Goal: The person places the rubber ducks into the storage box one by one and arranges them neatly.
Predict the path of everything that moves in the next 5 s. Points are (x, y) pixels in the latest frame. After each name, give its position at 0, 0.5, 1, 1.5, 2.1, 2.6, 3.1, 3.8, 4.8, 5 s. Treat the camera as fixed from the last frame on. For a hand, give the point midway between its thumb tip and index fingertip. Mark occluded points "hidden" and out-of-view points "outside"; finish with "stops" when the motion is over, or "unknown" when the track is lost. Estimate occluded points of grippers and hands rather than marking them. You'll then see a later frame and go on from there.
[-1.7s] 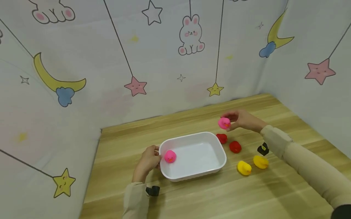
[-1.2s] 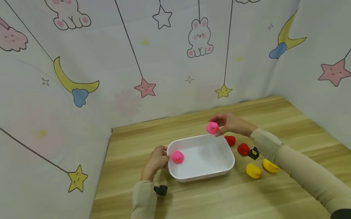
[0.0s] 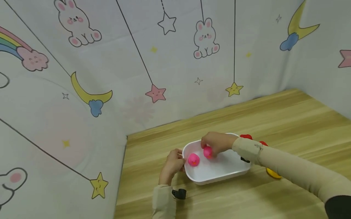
yellow rubber duck: (273, 173) (273, 173) (273, 173) (273, 173) (273, 173) (273, 173) (294, 159) (292, 155) (261, 131) (249, 129)
right hand: (203, 152) (206, 153) (208, 148) (227, 135) (277, 141) (288, 159) (285, 159) (284, 154) (254, 132) (242, 131)

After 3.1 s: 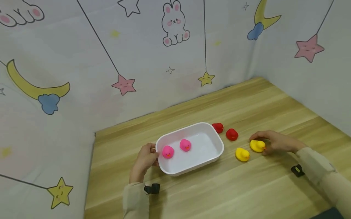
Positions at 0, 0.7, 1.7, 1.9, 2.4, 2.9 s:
yellow rubber duck: (257, 145) (256, 142) (229, 122) (218, 120) (198, 130) (201, 137)
right hand: (251, 146) (249, 141) (224, 122) (213, 122) (194, 131) (196, 136)

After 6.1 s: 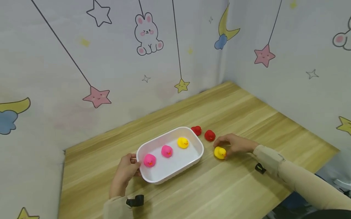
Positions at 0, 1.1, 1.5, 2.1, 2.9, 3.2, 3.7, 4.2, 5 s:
yellow rubber duck: (220, 153) (202, 131) (181, 133) (153, 158) (154, 173) stops
right hand: (215, 151) (198, 131) (177, 134) (150, 159) (150, 175) (153, 174) (157, 148) (194, 126) (204, 138)

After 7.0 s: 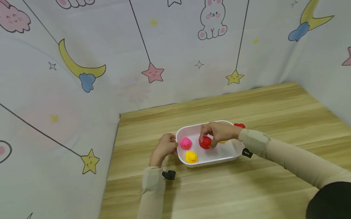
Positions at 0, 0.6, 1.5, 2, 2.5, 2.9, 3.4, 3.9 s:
red rubber duck: (206, 142) (208, 153) stops
red rubber duck: (240, 127) (240, 127) (240, 127) (240, 127) (241, 130) (241, 130) (247, 124) (236, 118)
right hand: (202, 144) (206, 154) (222, 130) (239, 124) (234, 130) (235, 131) (240, 125) (232, 120)

